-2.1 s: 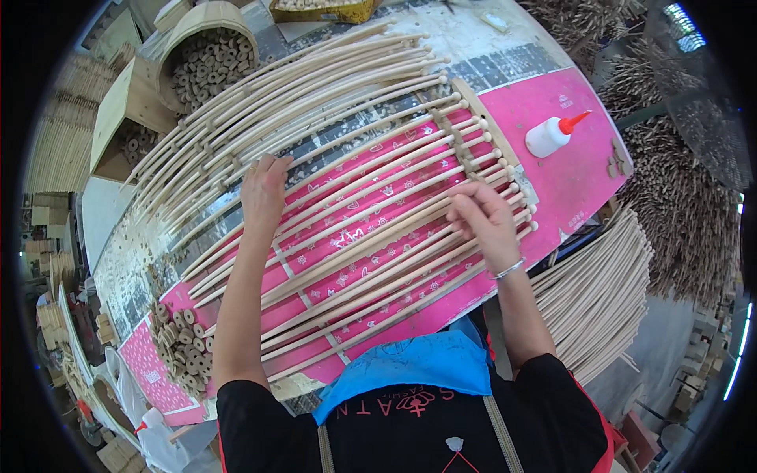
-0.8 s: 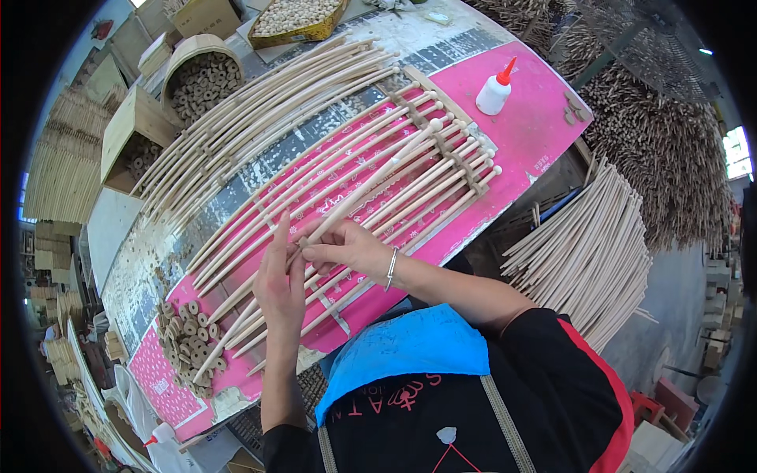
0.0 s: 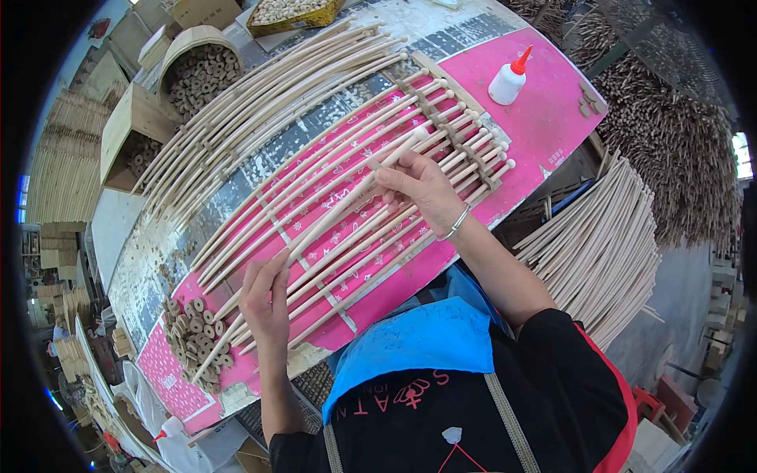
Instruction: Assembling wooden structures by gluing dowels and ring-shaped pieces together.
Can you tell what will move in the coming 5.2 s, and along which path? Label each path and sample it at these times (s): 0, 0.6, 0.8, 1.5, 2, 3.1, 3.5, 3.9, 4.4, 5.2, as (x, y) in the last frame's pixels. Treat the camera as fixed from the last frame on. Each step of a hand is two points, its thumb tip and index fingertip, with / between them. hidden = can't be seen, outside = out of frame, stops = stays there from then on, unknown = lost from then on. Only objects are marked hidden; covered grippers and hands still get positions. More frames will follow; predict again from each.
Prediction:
ball-tipped wooden dowel: (310, 234) (303, 185) (295, 152) (296, 143) (326, 105) (325, 94) (324, 93) (319, 96) (309, 113) (290, 150)
left hand: (285, 270)/(284, 253) (285, 199)/(288, 187) (294, 147)/(296, 139) (306, 137)/(308, 130) (299, 129)/(298, 121) (306, 122)/(299, 116) (305, 122)/(298, 118) (296, 121)/(294, 115) (296, 136)/(298, 127) (333, 139)/(323, 121)
right hand: (381, 166)/(375, 172) (413, 131)/(412, 139) (425, 128)/(418, 132) (460, 138)/(451, 137) (522, 165)/(527, 158) (515, 156)/(515, 148) (514, 156)/(515, 149) (516, 155)/(517, 148) (517, 161)/(516, 155) (543, 150)/(546, 143)

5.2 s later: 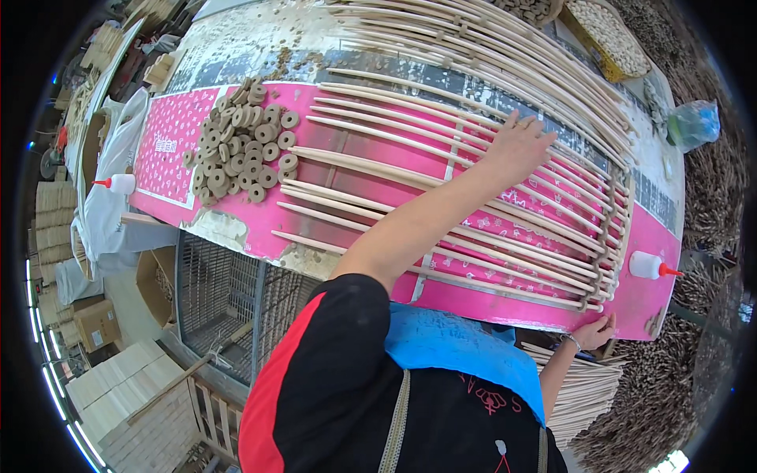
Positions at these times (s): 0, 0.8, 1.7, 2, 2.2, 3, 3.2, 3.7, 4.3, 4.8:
left hand: (546, 156)/(554, 137) (390, 176)/(393, 168) (400, 175)/(405, 167) (405, 209)/(409, 197) (401, 215)/(404, 205) (408, 209)/(413, 200) (389, 223)/(395, 207) (375, 220)/(385, 209) (375, 222)/(382, 211) (399, 205)/(411, 177)

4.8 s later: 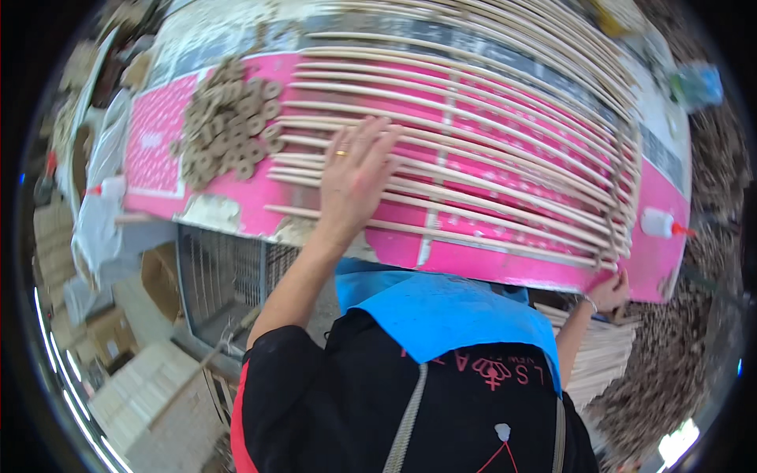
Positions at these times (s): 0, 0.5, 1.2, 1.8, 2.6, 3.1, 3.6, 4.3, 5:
white glue bottle with red nozzle: (659, 223) (659, 223) (660, 219) (607, 96) (385, 6) (372, 6) (371, 8) (371, 10) (362, 17)
left hand: (387, 165)/(396, 133) (362, 138)/(366, 96) (266, 140)/(262, 130) (331, 114)/(323, 77) (458, 81)/(449, 53) (459, 82)/(449, 53) (459, 79)/(448, 52) (459, 79)/(445, 54) (456, 80)/(445, 62)
right hand: (616, 273)/(621, 269) (630, 236)/(642, 238) (651, 211)/(658, 214) (600, 123)/(609, 106) (415, 30)/(421, 4) (408, 30)/(410, 2) (409, 33)/(410, 5) (412, 36)/(414, 8) (410, 45)/(408, 15)

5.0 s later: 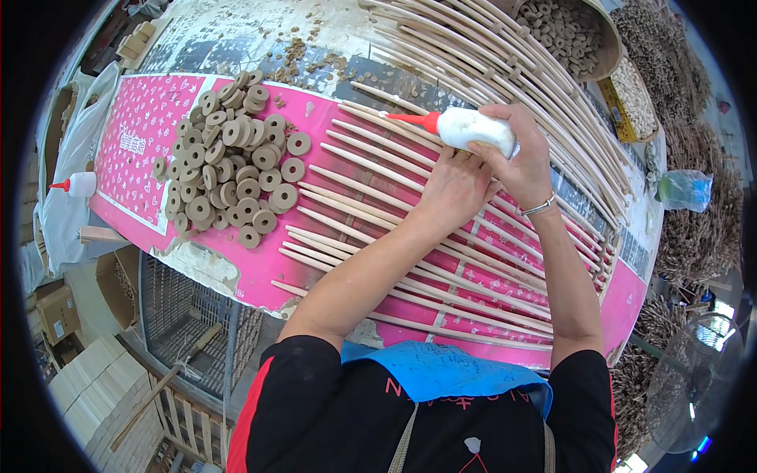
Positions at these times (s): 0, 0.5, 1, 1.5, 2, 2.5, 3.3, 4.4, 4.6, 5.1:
white glue bottle with red nozzle: (472, 130) (468, 134) (459, 145) (456, 152) (453, 160) (450, 167) (429, 187) (418, 198) (424, 199) (419, 220)
left hand: (494, 181)/(489, 158) (496, 181)/(491, 159) (491, 181)/(490, 157) (491, 182)/(499, 153) (499, 183)/(508, 149) (504, 184)/(511, 146) (503, 185)/(507, 145) (507, 183)/(509, 146) (506, 186)/(507, 148) (490, 299)/(495, 265)
right hand: (475, 145)/(487, 113) (469, 151)/(482, 118) (462, 162)/(473, 128) (460, 170)/(471, 133) (457, 180)/(468, 140) (451, 188)/(461, 146) (436, 208)/(438, 167) (432, 214)/(425, 177) (439, 215)/(428, 177) (430, 235)/(427, 201)

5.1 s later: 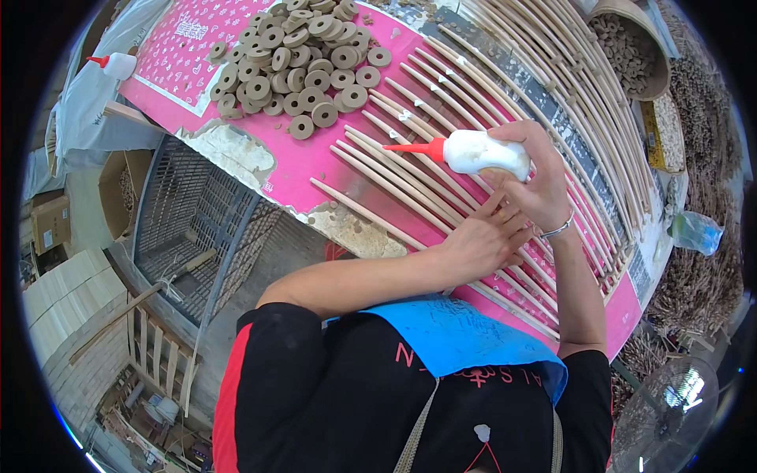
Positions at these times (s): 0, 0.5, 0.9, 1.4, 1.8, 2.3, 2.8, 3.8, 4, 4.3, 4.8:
white glue bottle with red nozzle: (481, 154) (482, 163) (473, 168) (463, 174) (461, 178) (457, 189) (451, 200) (613, 332) (604, 327) (611, 328) (610, 334)
ball-tipped wooden dowel: (556, 134) (556, 134) (556, 134) (556, 134) (556, 134) (556, 134) (556, 134) (556, 134) (556, 134) (556, 134) (596, 160)
left hand: (515, 263)/(527, 231) (498, 263)/(520, 231) (496, 263)/(516, 232) (494, 267)/(510, 235) (493, 266)/(507, 238) (493, 264)/(506, 242) (488, 267)/(493, 245) (472, 239)/(505, 214) (478, 250)/(509, 223) (465, 188)/(495, 164) (363, 64)/(366, 47)
right hand: (487, 173)/(496, 136) (486, 176)/(495, 142) (476, 180)/(485, 145) (469, 186)/(477, 153) (467, 191)/(475, 157) (466, 203)/(471, 167) (457, 215)/(459, 178) (607, 316)/(611, 320) (597, 316)/(605, 321) (604, 320)/(610, 318) (582, 177)/(587, 167)

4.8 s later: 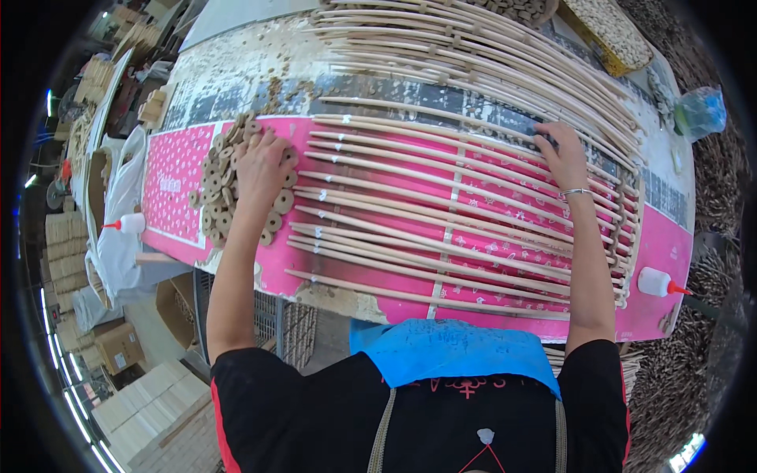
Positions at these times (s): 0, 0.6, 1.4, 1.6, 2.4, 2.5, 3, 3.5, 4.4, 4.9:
ball-tipped wooden dowel: (497, 128) (477, 104) (483, 119) (486, 122) (509, 127) (508, 128) (499, 127) (498, 126) (500, 112) (499, 100)
ball-tipped wooden dowel: (491, 142) (491, 142) (491, 142) (491, 142) (491, 142) (491, 142) (491, 142) (491, 142) (491, 142) (500, 119)
brown ring-shaped disc: hidden (292, 83) (319, 92) (323, 96) (331, 90) (329, 100) (356, 105) (358, 108) (354, 105) (368, 87)
left hand: (293, 161)/(288, 146) (289, 89)/(294, 79) (309, 87)/(318, 82) (309, 91)/(319, 89) (314, 84)/(325, 86) (306, 95)/(314, 104) (346, 118)/(352, 91) (353, 121)/(358, 95) (348, 121)/(355, 94) (274, 123)/(270, 107)
right hand: (539, 140)/(540, 127) (550, 139)/(550, 135) (559, 156)/(564, 147) (562, 157)/(566, 153) (529, 137)/(532, 135) (525, 138)/(528, 136) (529, 147)/(530, 147) (526, 146)/(527, 144) (525, 123)/(526, 120) (544, 136)/(544, 129)

